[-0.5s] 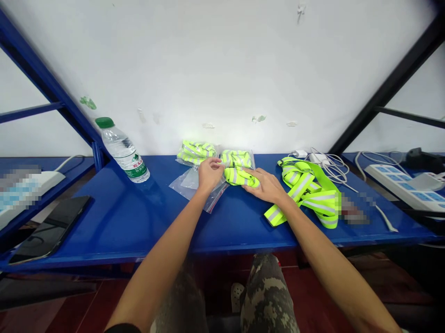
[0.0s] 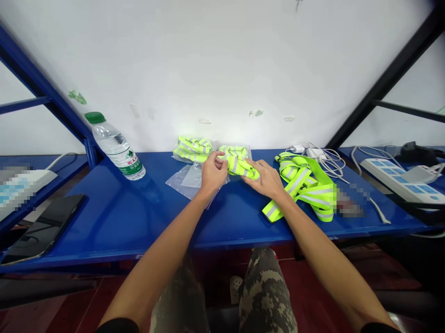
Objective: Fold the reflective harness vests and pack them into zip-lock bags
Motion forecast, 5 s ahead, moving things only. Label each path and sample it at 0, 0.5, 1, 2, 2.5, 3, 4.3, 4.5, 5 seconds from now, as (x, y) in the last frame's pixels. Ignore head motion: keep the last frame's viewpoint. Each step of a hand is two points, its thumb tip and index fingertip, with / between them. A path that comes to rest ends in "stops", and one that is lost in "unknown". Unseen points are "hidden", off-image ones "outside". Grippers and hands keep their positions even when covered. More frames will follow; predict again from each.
folded neon yellow reflective vest: (242, 167) (236, 177) (242, 169) (238, 177) (241, 172) (233, 174) (228, 171) (232, 167) (233, 166)
clear zip-lock bag: (205, 175) (202, 173) (208, 169) (205, 176) (214, 160) (212, 166) (211, 163) (218, 158) (222, 161)
left hand: (226, 162)/(225, 155) (223, 163)/(226, 154) (235, 165)/(238, 158) (231, 166)/(233, 157) (240, 166)/(242, 162) (235, 171)/(238, 163) (238, 170)/(242, 162) (242, 172)/(247, 164) (243, 171)/(248, 163)
right hand: (244, 177)/(245, 160) (236, 186)/(232, 168) (240, 176)/(244, 159) (235, 185)/(235, 167) (240, 178)/(243, 162) (233, 187)/(243, 166) (237, 176)/(239, 176) (239, 175)/(245, 170) (240, 174)/(245, 174)

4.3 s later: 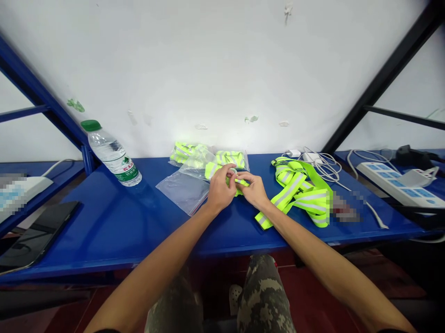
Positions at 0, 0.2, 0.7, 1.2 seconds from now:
clear zip-lock bag: (207, 169) (214, 163) (218, 166) (220, 170)

